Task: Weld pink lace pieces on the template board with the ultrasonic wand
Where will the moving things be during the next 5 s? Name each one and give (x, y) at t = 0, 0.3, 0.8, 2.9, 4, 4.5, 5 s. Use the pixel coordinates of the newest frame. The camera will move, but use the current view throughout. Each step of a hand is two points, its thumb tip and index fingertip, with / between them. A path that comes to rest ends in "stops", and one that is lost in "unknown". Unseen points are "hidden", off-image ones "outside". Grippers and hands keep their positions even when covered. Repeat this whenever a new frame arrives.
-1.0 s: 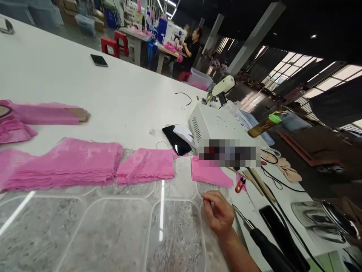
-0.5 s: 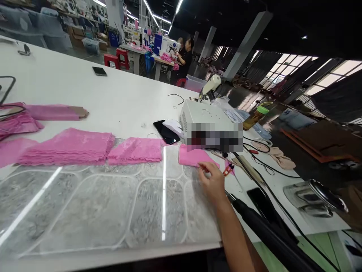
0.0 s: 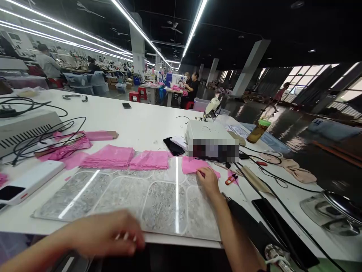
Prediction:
small pink fabric piece: (195, 165) (195, 165) (195, 165) (195, 165) (173, 183) (180, 195) (181, 196)
right hand: (199, 171)/(195, 170) (199, 170)/(196, 170) (200, 173)/(195, 170) (199, 172)/(196, 172) (189, 189)/(185, 190) (198, 209)/(193, 207) (201, 210)/(196, 207)

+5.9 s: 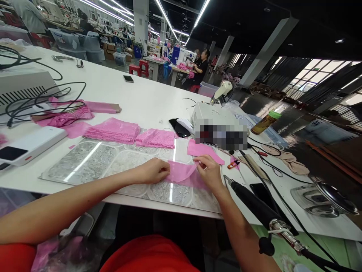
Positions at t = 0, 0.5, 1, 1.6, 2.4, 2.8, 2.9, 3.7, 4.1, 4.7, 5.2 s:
small pink fabric piece: (183, 172) (184, 175) (191, 149) (195, 150) (202, 153) stops
pink lace piece: hidden hidden hidden hidden (162, 139) (156, 143) (151, 152) (144, 174) stops
left hand: (166, 173)/(162, 178) (168, 180)/(168, 183) (184, 141)/(182, 143) (168, 141)/(167, 138) (160, 142)/(159, 139) (145, 146)/(147, 145) (135, 151)/(139, 151) (145, 140)/(145, 137) (145, 142)/(145, 139) (145, 140)/(145, 137) (149, 133)/(149, 132)
right hand: (200, 164)/(192, 161) (203, 182)/(197, 176) (206, 149)/(204, 151) (208, 153)/(206, 149) (163, 141)/(161, 142) (164, 150)/(162, 152) (163, 159)/(160, 161) (159, 144)/(157, 144) (159, 145)/(158, 144) (161, 140)/(160, 138) (150, 138)/(153, 132)

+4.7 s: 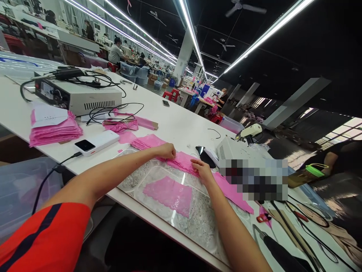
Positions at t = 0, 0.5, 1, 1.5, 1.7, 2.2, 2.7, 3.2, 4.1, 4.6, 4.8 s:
small pink fabric piece: (231, 192) (231, 192) (231, 192) (231, 192) (231, 192) (231, 192) (228, 184) (226, 183) (235, 209) (229, 219) (230, 222)
pink lace piece: (184, 161) (183, 160) (191, 160) (225, 184) (229, 216) (229, 223) (229, 223) (229, 223) (229, 223) (229, 223) hidden
left hand: (177, 159)/(176, 156) (184, 154)/(183, 153) (187, 163)/(181, 159) (205, 183)/(203, 184) (204, 217)/(203, 219) (219, 186)/(219, 181) (220, 183)/(218, 179) (223, 180)/(222, 175) (228, 204)/(229, 200) (219, 220)/(216, 223) (219, 222)/(214, 225)
right hand: (192, 164)/(190, 161) (185, 160)/(186, 154) (199, 153)/(196, 153) (242, 191)/(238, 194) (246, 234)/(248, 244) (244, 205)/(240, 200) (239, 197)/(234, 196) (231, 190)/(231, 189) (244, 215)/(240, 213) (251, 240)/(242, 234) (255, 248)/(246, 243)

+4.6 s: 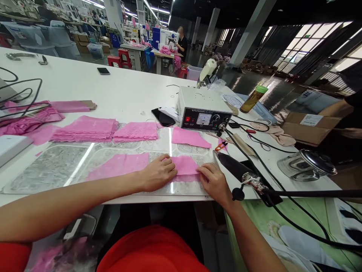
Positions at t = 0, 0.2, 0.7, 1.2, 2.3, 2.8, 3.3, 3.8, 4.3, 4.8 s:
small pink fabric piece: (184, 165) (185, 168) (187, 169) (175, 164) (192, 169) stops
large pink fabric piece: hidden hidden hidden hidden (135, 162) (128, 171) (120, 173) (118, 167) stops
left hand: (173, 172)/(172, 175) (172, 173)/(170, 178) (176, 179)/(171, 179) (200, 176)/(199, 177) (127, 147)/(120, 149) (103, 166)/(102, 170) (87, 182)/(95, 177) (101, 176)/(112, 170) (137, 182)/(149, 177) (171, 182)/(179, 171)
right hand: (202, 172)/(195, 172) (205, 176)/(198, 176) (208, 178)/(203, 175) (209, 178)/(205, 175) (165, 171)/(164, 168) (155, 162)/(154, 165) (142, 158)/(139, 157) (142, 173)/(139, 174) (194, 169)/(190, 168) (209, 180)/(205, 175)

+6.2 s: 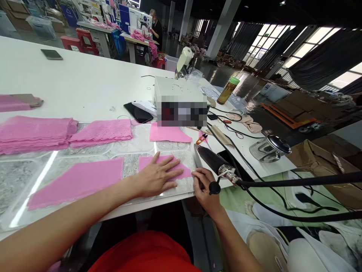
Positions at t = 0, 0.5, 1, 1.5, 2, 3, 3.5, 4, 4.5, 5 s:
black ultrasonic welding wand: (212, 159) (212, 159) (237, 158) (258, 176) (253, 175) (253, 174) (255, 181) (217, 180) (194, 179) (191, 178)
right hand: (197, 178)/(192, 173) (200, 168)/(208, 159) (232, 152)/(235, 149) (255, 169)/(242, 163) (248, 168)/(237, 163) (248, 169)/(238, 165) (252, 177)/(239, 167) (208, 179)/(196, 168) (183, 179)/(172, 169) (178, 177)/(169, 172)

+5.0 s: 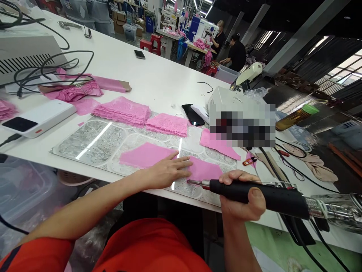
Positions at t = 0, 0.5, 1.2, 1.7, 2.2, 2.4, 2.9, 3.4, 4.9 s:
black ultrasonic welding wand: (260, 196) (250, 192) (240, 188) (237, 186) (234, 183) (234, 183) (207, 170) (193, 165) (219, 181)
left hand: (176, 173)/(191, 176) (152, 177)/(164, 168) (158, 189)/(171, 174) (158, 190)/(171, 173) (153, 186)/(165, 170) (135, 176)/(147, 161) (112, 172)/(127, 160) (108, 170)/(123, 159) (110, 176)/(122, 166)
right hand: (251, 189)/(240, 180) (246, 189)/(234, 174) (236, 182)/(226, 170) (233, 181)/(222, 168) (227, 177)/(219, 170) (228, 178)/(220, 169) (203, 168)/(194, 155) (188, 162)/(180, 150) (225, 182)/(217, 168)

